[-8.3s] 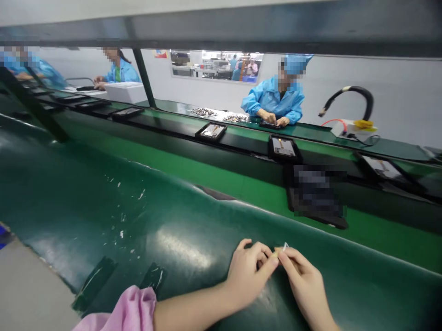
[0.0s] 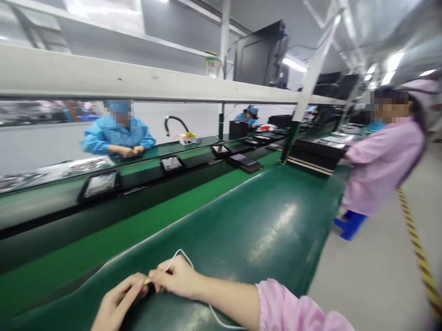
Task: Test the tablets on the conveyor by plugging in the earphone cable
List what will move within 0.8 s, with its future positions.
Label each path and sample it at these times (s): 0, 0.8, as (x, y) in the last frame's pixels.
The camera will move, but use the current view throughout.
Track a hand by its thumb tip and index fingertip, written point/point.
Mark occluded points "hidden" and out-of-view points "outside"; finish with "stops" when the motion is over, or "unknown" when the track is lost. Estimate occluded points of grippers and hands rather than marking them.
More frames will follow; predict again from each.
white earphone cable with yellowish plug: (182, 252) (183, 265)
right hand: (142, 277)/(157, 293) (141, 277)/(154, 301)

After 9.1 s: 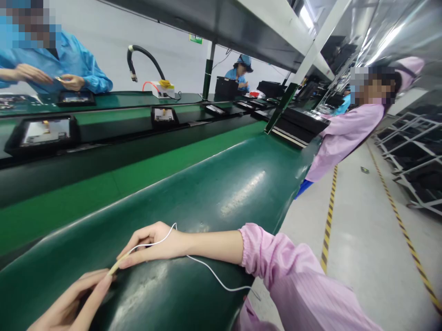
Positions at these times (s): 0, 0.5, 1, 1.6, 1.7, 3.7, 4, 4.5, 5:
white earphone cable with yellowish plug: (188, 257) (189, 258) (189, 259) (188, 266) (188, 267) (183, 262) (207, 263) (186, 243) (183, 246)
right hand: (114, 276)/(118, 263) (116, 272)/(125, 264) (116, 270)/(122, 263) (114, 276)/(125, 262) (114, 278)/(124, 263) (113, 252)/(124, 244) (135, 239)/(136, 230) (127, 242)/(142, 237) (125, 241)/(143, 236)

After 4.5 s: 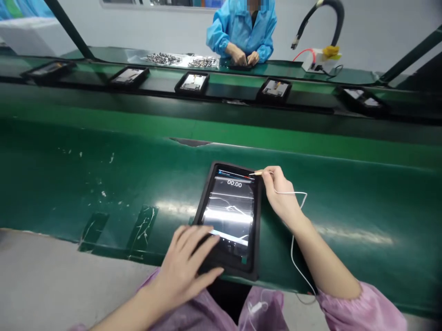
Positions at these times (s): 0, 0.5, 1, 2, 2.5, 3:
white earphone cable with yellowish plug: (302, 204) (301, 203) (312, 198) (396, 171) hidden (362, 191)
black tablet: (230, 211) (228, 213) (227, 216) (257, 219) (257, 223) (254, 224)
black tablet tray: (229, 222) (229, 223) (229, 225) (231, 232) stops
left hand: (215, 264)/(218, 240) (221, 269)/(204, 218) (223, 274)/(199, 219) (192, 208)/(209, 207) (191, 218)/(207, 207) (191, 219)/(207, 212)
right hand: (263, 170)/(262, 176) (263, 169)/(263, 176) (267, 165)/(265, 173) (314, 163)/(311, 170) (299, 187)/(298, 197) (287, 197)/(291, 204)

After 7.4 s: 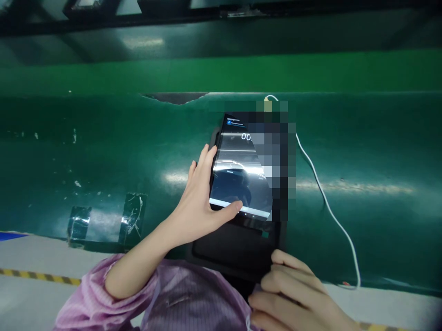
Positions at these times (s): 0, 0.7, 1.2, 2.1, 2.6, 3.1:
white earphone cable with yellowish plug: (322, 191) (322, 191) (301, 144) (296, 154) (296, 162) (297, 169)
black tablet: (247, 171) (248, 174) (251, 175) (253, 172) (249, 176) (245, 180)
left hand: (240, 201)/(219, 144) (243, 219)/(214, 144) (241, 254)/(222, 152) (241, 251)/(224, 150) unknown
right hand: (261, 310)/(253, 312) (303, 214)/(288, 218) (264, 98)/(263, 115) (258, 101)/(256, 119) unknown

